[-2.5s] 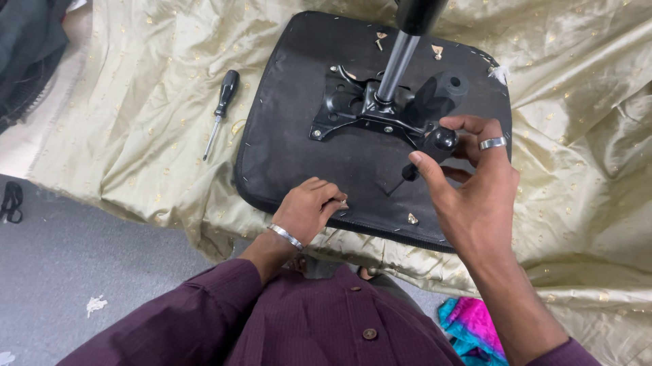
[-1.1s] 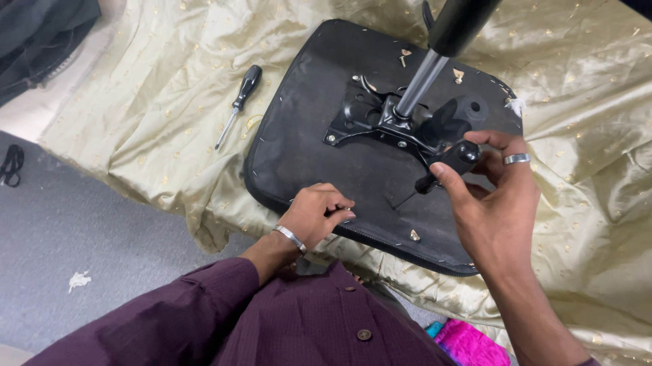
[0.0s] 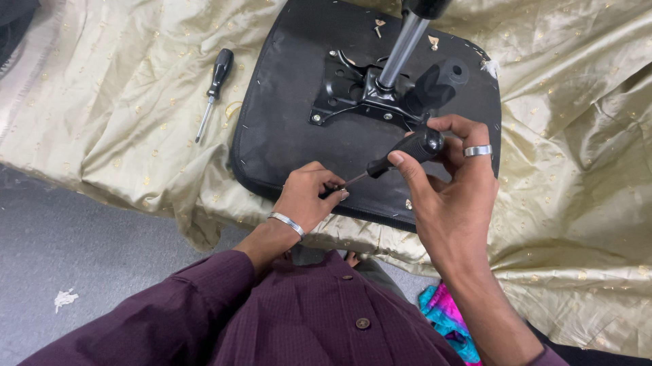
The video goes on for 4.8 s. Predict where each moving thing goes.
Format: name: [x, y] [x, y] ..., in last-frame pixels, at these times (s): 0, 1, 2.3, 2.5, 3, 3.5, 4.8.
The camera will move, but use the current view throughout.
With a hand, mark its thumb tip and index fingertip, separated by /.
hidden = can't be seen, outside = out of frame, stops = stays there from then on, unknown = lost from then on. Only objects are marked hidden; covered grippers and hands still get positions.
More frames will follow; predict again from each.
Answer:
black-handled screwdriver: [389, 162] [386, 148] [330, 159] [318, 152] [319, 154] [319, 145] [429, 76]
small metal screw: [337, 189] [339, 183] [328, 189] [325, 190] [319, 191] [321, 186] [386, 151]
left hand: [346, 195]/[342, 184] [344, 191]/[337, 183] [332, 200]/[326, 184] [328, 199]/[322, 184] [322, 200]/[319, 185] [322, 196]/[318, 181] [390, 157]/[382, 150]
right hand: [396, 154]/[432, 126] [389, 139]/[427, 113] [320, 150]/[320, 124] [320, 147]/[312, 107] [317, 144]/[316, 108] [319, 131]/[316, 105] [436, 73]/[424, 40]

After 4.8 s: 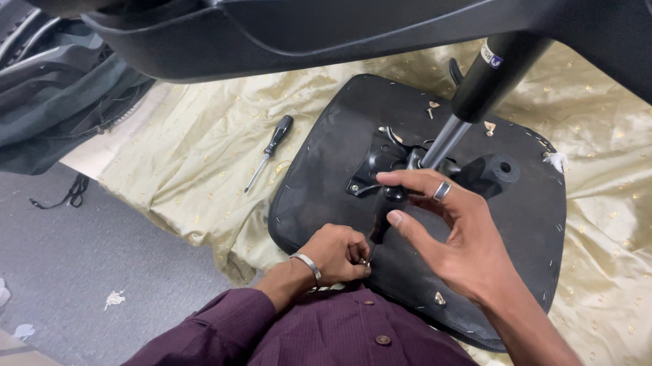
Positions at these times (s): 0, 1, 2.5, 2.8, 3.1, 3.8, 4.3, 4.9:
black-handled screwdriver: [383, 221] [374, 246] [405, 251] [407, 248] [408, 255] [404, 292] [392, 282] [378, 289]
small metal screw: [367, 263] hidden [382, 281] [384, 280] [379, 284] [372, 294] [372, 295] [364, 298]
left hand: [369, 272]/[363, 261] [377, 288]/[365, 275] [383, 293]/[382, 279] [389, 289]/[375, 278] [388, 296]/[376, 278] [381, 309]/[368, 291] [374, 303]/[372, 290] [362, 306]/[362, 290]
right hand: [392, 218]/[382, 182] [370, 245]/[364, 195] [412, 240]/[400, 209] [418, 246]/[396, 214] [403, 263]/[404, 223] [405, 288]/[401, 246] [392, 292]/[389, 238] [381, 287]/[378, 233]

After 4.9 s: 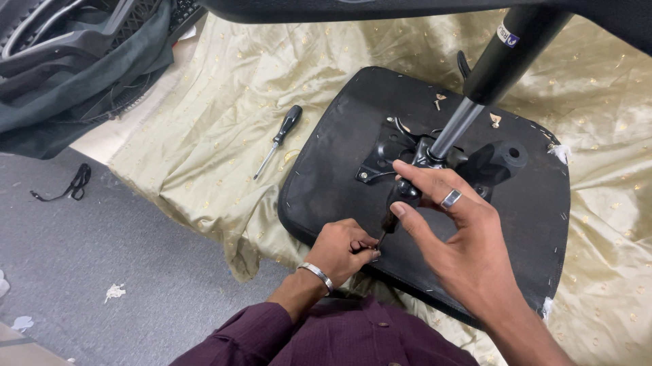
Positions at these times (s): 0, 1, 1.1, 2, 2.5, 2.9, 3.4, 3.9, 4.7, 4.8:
black-handled screwdriver: [394, 211] [391, 245] [392, 242] [381, 222] [390, 225] [401, 220] [402, 213] [417, 225] [416, 227] [410, 218]
small metal screw: [377, 248] [376, 260] [377, 261] [377, 250] [380, 249] [382, 249] stops
left hand: [376, 254]/[375, 242] [378, 268]/[374, 257] [378, 268]/[376, 258] [379, 258]/[377, 245] [382, 258]/[380, 247] [382, 257]/[382, 247] [387, 254]/[387, 244] stops
right hand: [397, 211]/[395, 166] [403, 252]/[388, 210] [400, 249]/[389, 209] [383, 224]/[376, 183] [393, 226]/[387, 188] [410, 213]/[403, 176] [414, 211]/[401, 172] [410, 220]/[414, 190] [421, 219]/[418, 191] [427, 211]/[418, 180]

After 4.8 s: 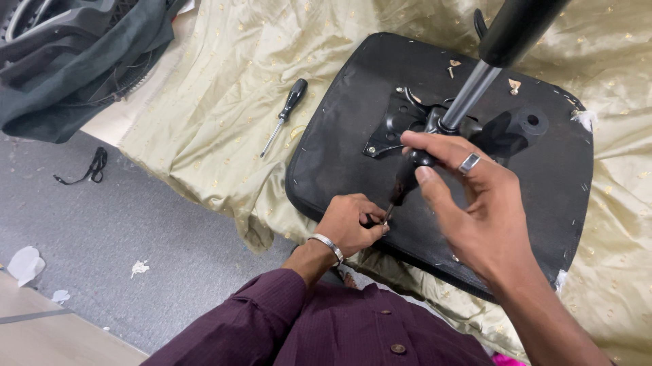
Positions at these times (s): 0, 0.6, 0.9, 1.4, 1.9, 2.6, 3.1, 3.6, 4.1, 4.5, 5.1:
black-handled screwdriver: [402, 187] [388, 186] [390, 189] [395, 201] [394, 200] [369, 203] [376, 209] [392, 203] [391, 206] [382, 193] [374, 195]
small metal screw: [385, 224] [377, 222] [379, 222] [382, 230] [378, 227] [373, 226] [373, 235] [377, 231] [378, 231] [375, 228] [372, 228]
left hand: [387, 228]/[387, 218] [377, 226]/[377, 215] [377, 228]/[378, 218] [382, 234]/[381, 223] [377, 232]/[379, 220] [371, 230]/[372, 218] [375, 244]/[373, 227] [379, 240]/[379, 225] [378, 236]/[377, 222] [375, 232]/[373, 219] [373, 233]/[374, 220]
right hand: [420, 179]/[410, 145] [396, 178]/[388, 142] [389, 182]/[390, 146] [407, 198]/[406, 163] [389, 194]/[389, 158] [365, 204]/[362, 170] [386, 200]/[376, 172] [401, 202]/[404, 158] [387, 204]/[392, 163] [383, 193]/[382, 159] [369, 193]/[372, 160]

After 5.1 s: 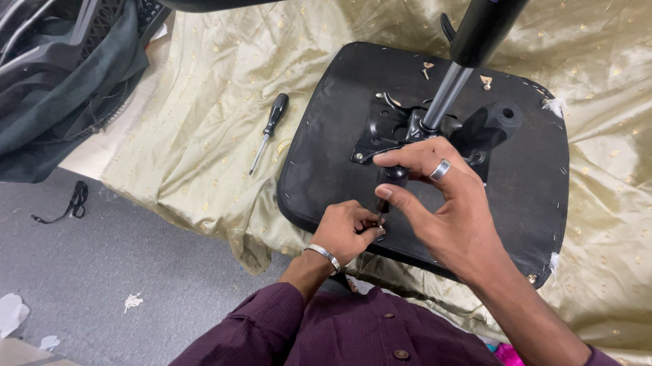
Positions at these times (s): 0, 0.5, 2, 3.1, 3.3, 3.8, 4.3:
black-handled screwdriver: [386, 193] [389, 193] [396, 198] [374, 103] [379, 115] [445, 134] [435, 128]
small metal screw: [379, 228] [379, 229] [378, 233] [365, 189] [366, 192] [406, 198] [399, 197]
left hand: [381, 233]/[379, 220] [380, 233]/[375, 222] [378, 237]/[377, 226] [360, 191]/[362, 181] [363, 196]/[365, 185] [412, 203]/[405, 195] [407, 201]/[390, 199]
right hand: [381, 192]/[380, 160] [392, 186]/[395, 153] [418, 187]/[405, 162] [389, 106]/[375, 71] [385, 115]/[380, 80] [439, 136]/[435, 96] [436, 133]/[424, 80]

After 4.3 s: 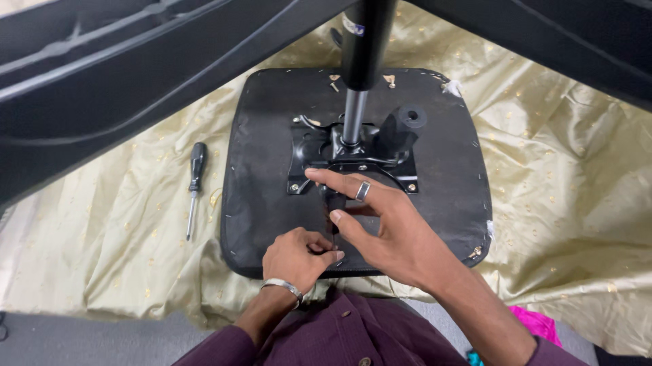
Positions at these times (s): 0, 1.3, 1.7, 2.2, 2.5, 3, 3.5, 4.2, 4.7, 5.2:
black-handled screwdriver: [334, 215] [333, 268] [338, 278] [323, 258] [324, 240] [323, 244] [308, 239] [305, 246] [318, 244] [332, 239]
small metal screw: [334, 250] [332, 272] [333, 275] [331, 270] [331, 264] [333, 265] [326, 262] [322, 264] [329, 260] [337, 259]
left hand: [341, 254]/[327, 252] [341, 276]/[327, 273] [339, 282]/[327, 275] [335, 274]/[324, 269] [336, 270]/[325, 264] [336, 270]/[324, 262] [328, 268]/[320, 258] [320, 271]/[316, 261] [333, 268]/[323, 261] [339, 266]/[331, 260]
right hand: [337, 218]/[310, 171] [326, 275]/[321, 241] [343, 270]/[328, 242] [326, 255]/[316, 226] [316, 245]/[313, 216] [323, 245]/[306, 214] [309, 231]/[294, 206] [302, 235]/[291, 210] [321, 237]/[305, 208] [335, 226]/[313, 194]

